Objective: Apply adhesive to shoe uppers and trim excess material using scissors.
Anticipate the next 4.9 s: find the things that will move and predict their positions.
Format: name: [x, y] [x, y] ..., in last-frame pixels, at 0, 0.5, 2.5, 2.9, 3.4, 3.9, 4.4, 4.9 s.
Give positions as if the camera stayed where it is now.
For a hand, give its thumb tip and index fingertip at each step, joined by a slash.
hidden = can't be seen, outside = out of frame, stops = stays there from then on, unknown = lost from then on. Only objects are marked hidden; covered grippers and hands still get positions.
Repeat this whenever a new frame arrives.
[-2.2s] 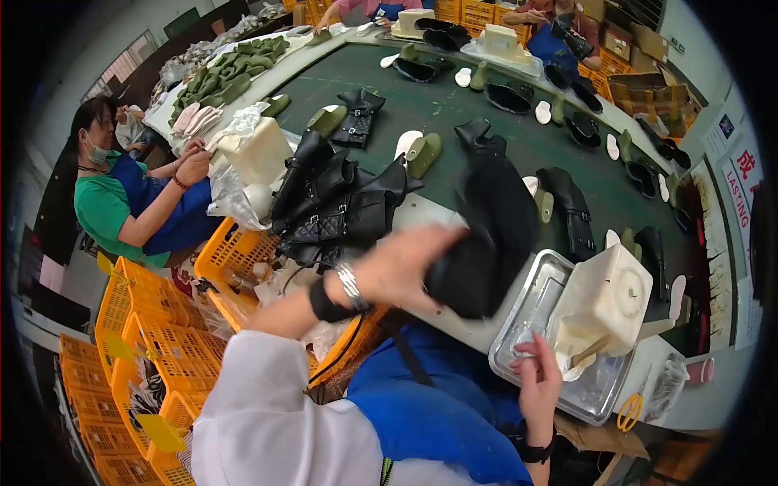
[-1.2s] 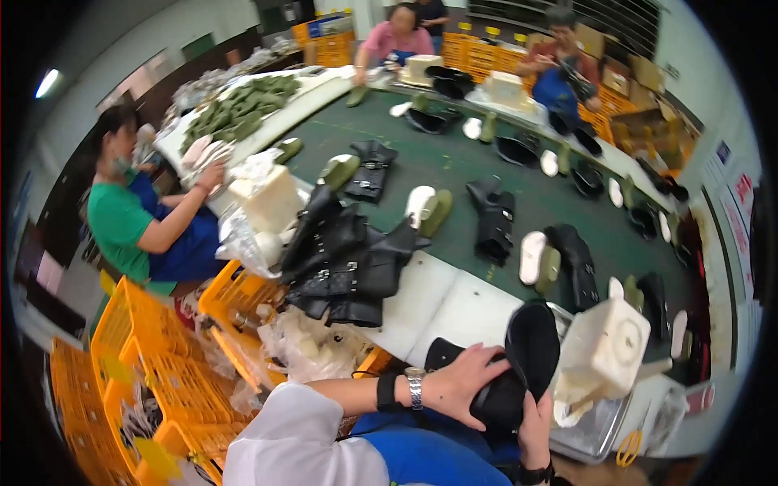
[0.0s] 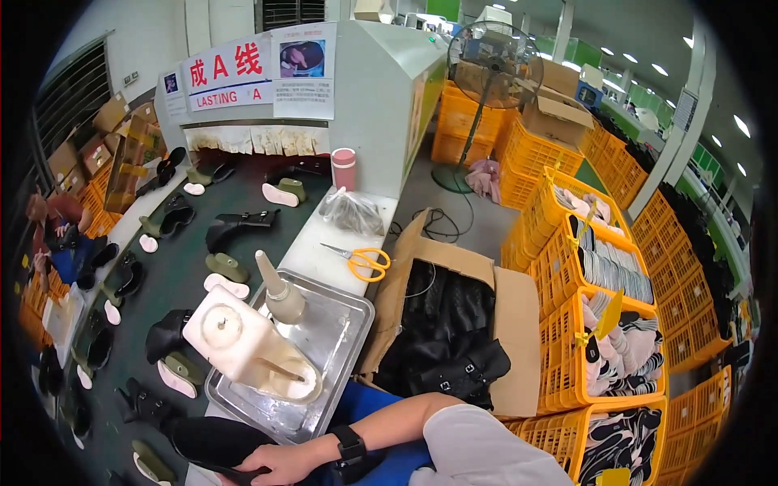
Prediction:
black quilted boot upper with buckles: [221, 447] [232, 433] [286, 462] [284, 462] [282, 452] [266, 442] stops
wooden-handled glue brush: [280, 372] hidden [283, 351] [268, 378] [248, 378] [242, 379] [234, 361] [230, 383]
left hand: [287, 481]/[225, 463] [294, 479]/[236, 448] outside/[281, 446] outside/[279, 445] outside/[248, 431] [289, 477]/[248, 434] [290, 475]/[247, 435] [293, 480]/[251, 443]
right hand: outside/[229, 478] [257, 472]/[253, 463] [280, 342]/[279, 352] [265, 386]/[263, 384] [242, 386]/[244, 381] [237, 387]/[243, 384] [226, 375]/[230, 371] [224, 390]/[231, 385]

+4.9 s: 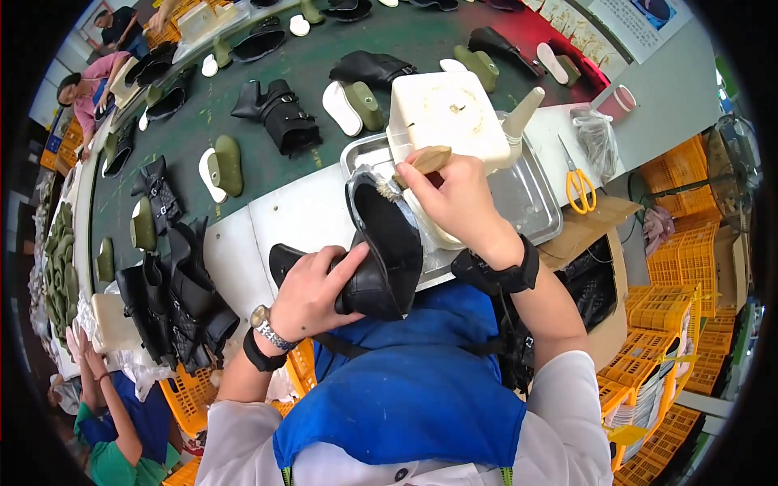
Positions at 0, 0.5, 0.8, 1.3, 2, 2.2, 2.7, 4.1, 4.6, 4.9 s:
black quilted boot upper with buckles: [374, 259] [354, 241] [342, 227] [350, 238] [323, 213] [315, 211] [304, 206] [301, 193] [291, 253] [312, 299]
wooden-handled glue brush: [416, 169] [421, 182] [428, 201] [419, 191] [411, 205] [406, 220] [403, 223] [446, 213] [488, 211] [500, 212]
left hand: [357, 310]/[366, 245] [350, 289]/[340, 221] [344, 275]/[320, 200] [351, 282]/[336, 210] [326, 259]/[309, 206] [322, 256]/[311, 212] [304, 247]/[315, 225] [308, 252]/[267, 185] [304, 238]/[325, 243] [320, 248]/[341, 251]
right hand: [402, 170]/[410, 171] [409, 184]/[420, 188] [422, 193]/[422, 193] [410, 188]/[414, 185] [404, 209]/[404, 202] [396, 223]/[398, 216] [401, 220]/[399, 219] [437, 214]/[432, 208] [476, 212]/[476, 210] [488, 214]/[489, 214]

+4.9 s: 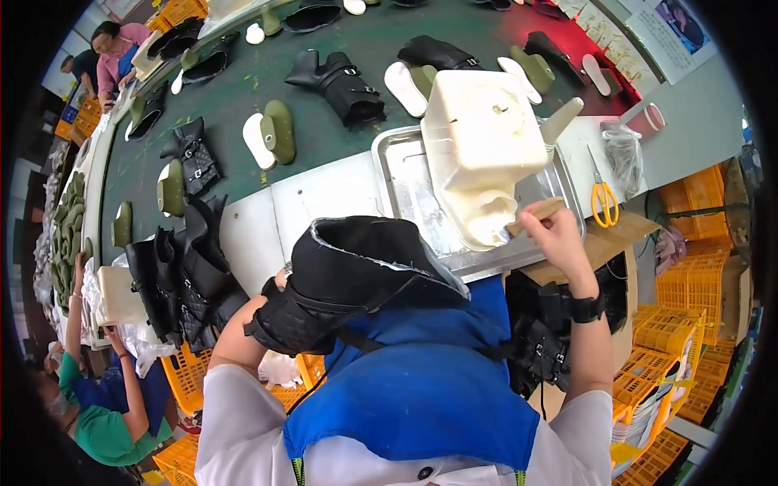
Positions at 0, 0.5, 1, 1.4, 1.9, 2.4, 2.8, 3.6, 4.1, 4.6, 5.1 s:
black quilted boot upper with buckles: [340, 286] [356, 290] [350, 294] [336, 294] [326, 308] [320, 315] [316, 299] [274, 222] [390, 187] [377, 164] [108, 173]
wooden-handled glue brush: [532, 216] [486, 196] [464, 230] [462, 214] [463, 225] [465, 219] [512, 224] [504, 206] [497, 207] stops
left hand: [355, 234]/[374, 239] [413, 251]/[420, 250] [405, 275]/[401, 252] [380, 278]/[380, 255] [338, 284]/[350, 264] [343, 276]/[358, 264] [303, 277]/[326, 267] [259, 209]/[293, 190] [366, 212]/[324, 173] [349, 270]/[343, 227] [117, 209]/[113, 196]
right hand: [521, 217]/[521, 217] [481, 201]/[471, 190] [447, 239]/[445, 227] [440, 227]/[433, 217] [445, 229]/[436, 221] [450, 220]/[441, 214] [496, 220]/[489, 218] [498, 209]/[506, 217] [433, 296]/[439, 239] [411, 267]/[398, 232] [438, 289]/[427, 263]

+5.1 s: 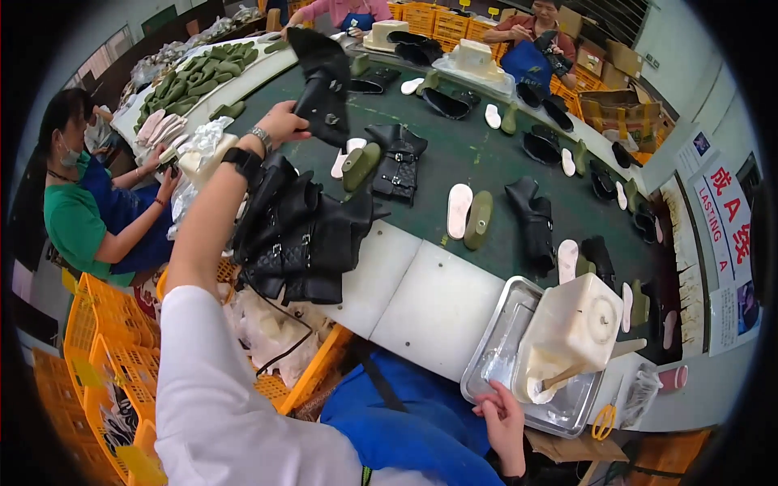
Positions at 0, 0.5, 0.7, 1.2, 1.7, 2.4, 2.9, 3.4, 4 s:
black quilted boot upper with buckles: [323, 91] [320, 134] [306, 137] [316, 144] stops
black quilted boot upper with buckles: [331, 245] [331, 245] [331, 245] [331, 245] [331, 245] [331, 245] [337, 243] [338, 242] [457, 335]
left hand: [312, 126]/[315, 113] [292, 141]/[287, 128] [284, 127]/[277, 113] [270, 114]/[270, 107] [285, 160]/[280, 161] [298, 124]/[294, 127] [319, 268]/[339, 208] [326, 245]/[329, 208] [440, 369]/[475, 342]
right hand: [485, 404]/[490, 383] [482, 406]/[485, 392] [478, 405]/[480, 392] [482, 424]/[483, 413] [465, 403]/[466, 394] [458, 412]/[463, 399] [464, 432]/[468, 418] [469, 435]/[473, 421] [472, 364]/[464, 350]

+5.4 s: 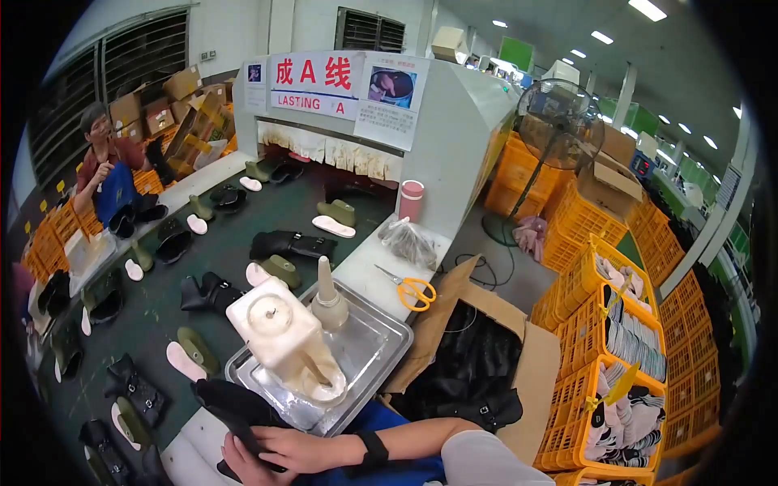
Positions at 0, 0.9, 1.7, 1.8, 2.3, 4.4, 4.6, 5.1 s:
black quilted boot upper with buckles: [243, 423] [252, 425] [267, 441] [267, 452] [264, 445] [294, 458] [292, 455] [284, 438]
left hand: [296, 461]/[237, 433] [291, 472]/[233, 433] outside/[258, 452] outside/[263, 456] outside/[257, 448] outside/[273, 470] outside/[262, 441] [283, 478]/[260, 430]
right hand: [264, 458]/[243, 441] [276, 482]/[246, 444] [291, 417]/[275, 398] [290, 406]/[278, 389] [337, 366]/[331, 344] [299, 385]/[296, 380] [288, 378]/[289, 373] [287, 369]/[290, 366]

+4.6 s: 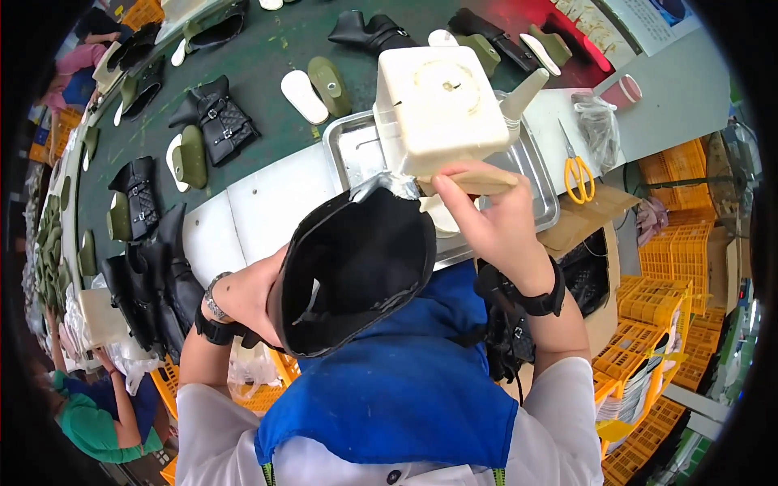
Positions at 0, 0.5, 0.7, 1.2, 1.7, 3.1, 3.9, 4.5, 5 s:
black quilted boot upper with buckles: [353, 273] [353, 249] [353, 249] [347, 237] [330, 209] [275, 206] [324, 171] [314, 172] [310, 177]
wooden-handled glue brush: [456, 185] [463, 166] [450, 186] [442, 175] [436, 193] [491, 196] [504, 174] [423, 199] [408, 185]
left hand: [300, 360]/[333, 249] [325, 304]/[342, 234] [324, 303]/[334, 229] [327, 297]/[333, 227] [324, 267]/[314, 203] [291, 221]/[348, 195] [335, 236]/[294, 174] [316, 225]/[292, 177] [303, 214]/[297, 182]
right hand: [438, 183]/[442, 176] [443, 170]/[445, 167] [442, 180]/[443, 180] [428, 174]/[431, 171] [426, 187]/[423, 189] [483, 193]/[484, 192] [520, 160]/[500, 163] [401, 203]/[405, 197] [387, 185]/[391, 197]

